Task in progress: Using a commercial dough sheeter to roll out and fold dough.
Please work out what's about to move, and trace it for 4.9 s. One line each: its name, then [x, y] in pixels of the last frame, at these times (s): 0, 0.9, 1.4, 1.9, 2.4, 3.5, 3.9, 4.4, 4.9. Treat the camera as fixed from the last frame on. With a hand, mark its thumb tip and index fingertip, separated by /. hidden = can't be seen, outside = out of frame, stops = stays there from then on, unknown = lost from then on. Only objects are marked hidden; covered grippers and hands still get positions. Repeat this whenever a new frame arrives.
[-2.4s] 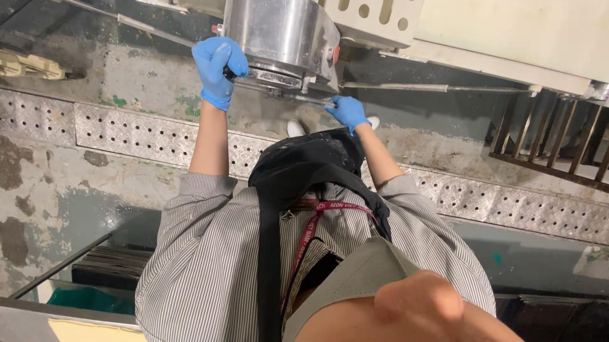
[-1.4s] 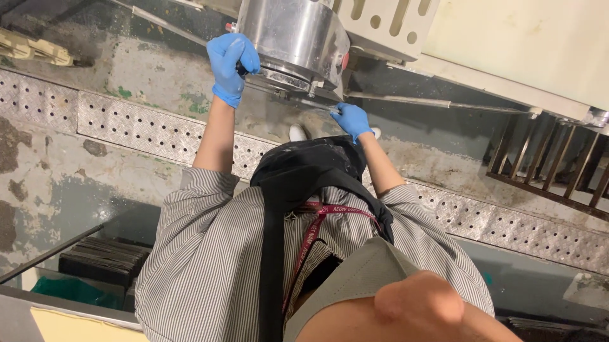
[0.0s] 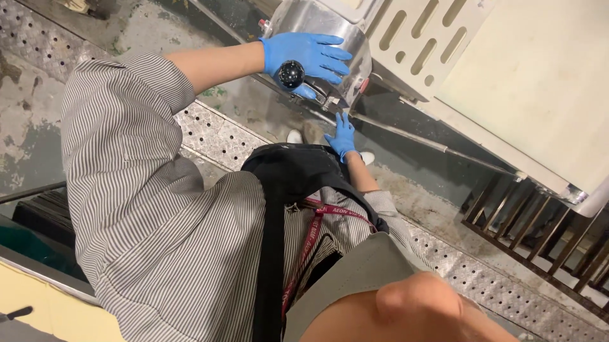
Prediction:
thickness lever with large black ball knob: [290, 74] [300, 80] [322, 92] [322, 92] [320, 89] [323, 88] [337, 98] stops
metal control bar with small black end knobs: [295, 101] [304, 112] [308, 112] [312, 111] [311, 110] [303, 99] [298, 96] stops
left hand: [313, 99]/[338, 82] [324, 102]/[350, 93] [341, 109]/[350, 100] [342, 105]/[353, 100] [340, 97]/[352, 98] [336, 92]/[344, 93] [346, 112]/[347, 97] [348, 107]/[347, 97] [344, 107]/[351, 101]
right hand: [325, 135]/[338, 111] [326, 141]/[341, 118] [336, 136]/[341, 134] [343, 134]/[347, 130] [343, 132]/[346, 129] [334, 136]/[347, 118] stops

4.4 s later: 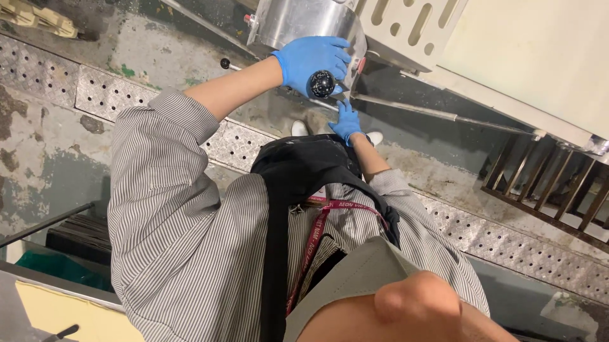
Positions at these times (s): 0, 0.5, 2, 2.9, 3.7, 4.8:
thickness lever with large black ball knob: [322, 84] [321, 84] [328, 91] [326, 86] [330, 85] [333, 93]
right hand: [328, 124]/[339, 99] [328, 125]/[340, 100] [335, 115]/[346, 118] [337, 111]/[345, 109] [330, 122]/[343, 100] [327, 123]/[341, 102]

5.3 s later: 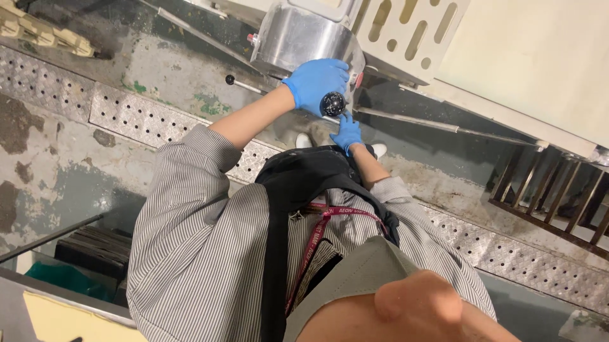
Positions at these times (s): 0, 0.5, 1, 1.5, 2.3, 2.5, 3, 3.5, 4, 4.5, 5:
thickness lever with large black ball knob: [332, 105] [325, 105] [319, 102] [308, 96] [326, 99] [328, 98] [330, 97] [335, 94] [344, 95] [347, 87] [345, 81]
metal control bar with small black end knobs: [289, 103] [289, 105] [289, 106] [302, 107] [292, 101] [289, 99] [291, 100] [287, 94] [287, 95] [287, 90] [288, 88]
left hand: [336, 113]/[335, 98] [331, 107]/[336, 99] [331, 104]/[337, 97] [336, 100]/[345, 93] [329, 95]/[330, 88] [327, 94]/[327, 84] [326, 95]/[327, 83] [330, 96]/[327, 82] [331, 92]/[329, 82] [265, 78]/[261, 59] [340, 75]/[341, 59]
right hand: [329, 135]/[340, 113] [327, 137]/[338, 115] [330, 131]/[338, 125] [339, 124]/[347, 127] [331, 120]/[338, 123] [330, 119]/[337, 120] [331, 118]/[339, 117] [326, 127]/[339, 109] [326, 126]/[337, 101] [325, 123]/[336, 99] [327, 120]/[338, 96]

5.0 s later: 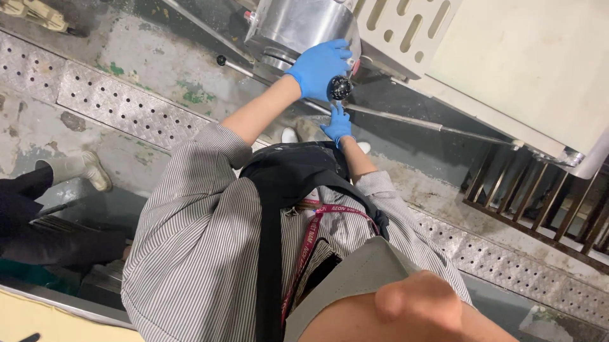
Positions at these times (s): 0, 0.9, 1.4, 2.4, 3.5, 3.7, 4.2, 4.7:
thickness lever with large black ball knob: [340, 88] [342, 73] [341, 77] [344, 80] stops
metal control bar with small black end knobs: [282, 91] [283, 82] [286, 83] [294, 86] stops
left hand: [339, 88]/[341, 72] [347, 64]/[356, 53] [340, 77]/[342, 70] [345, 74]/[342, 69] stops
right hand: [320, 126]/[332, 103] [323, 121]/[335, 97] [327, 121]/[338, 98] [335, 106]/[343, 110] [335, 108]/[343, 101] stops

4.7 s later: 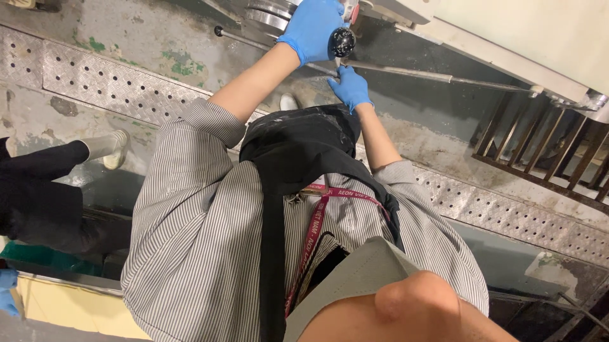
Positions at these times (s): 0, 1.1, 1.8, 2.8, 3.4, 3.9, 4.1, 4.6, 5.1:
thickness lever with large black ball knob: [342, 43] [344, 54] [346, 56] [342, 57] stops
left hand: [342, 35]/[334, 30] [345, 40]/[337, 32] [349, 43]/[340, 36] [345, 43]/[333, 40] [349, 42]/[336, 40] stops
right hand: [328, 80]/[339, 71] [319, 92]/[332, 67] [319, 91]/[329, 68] [318, 93]/[331, 74] [320, 94]/[331, 73] [320, 94]/[332, 75] [320, 94]/[332, 75] [319, 94]/[331, 76] [326, 87]/[335, 84]

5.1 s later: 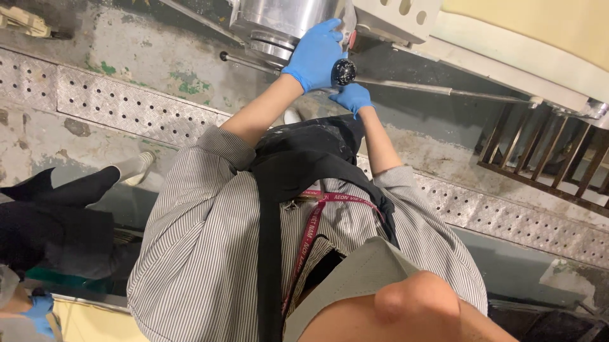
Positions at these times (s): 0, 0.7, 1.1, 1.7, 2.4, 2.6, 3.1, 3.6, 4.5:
left hand: [344, 59]/[334, 56] [340, 55]/[334, 51] [340, 54]/[335, 52] [340, 50]/[334, 47] [340, 49]/[333, 47] [339, 48]/[334, 46] [340, 48]/[336, 44] [343, 49]/[337, 41] [343, 58]/[336, 51]
right hand: [328, 96]/[337, 92] [327, 90]/[339, 93] [329, 92]/[336, 84] [329, 92]/[338, 84] [328, 91]/[337, 84] [327, 92]/[336, 84] [328, 91]/[337, 83] [329, 93]/[337, 84] [320, 104]/[329, 77]

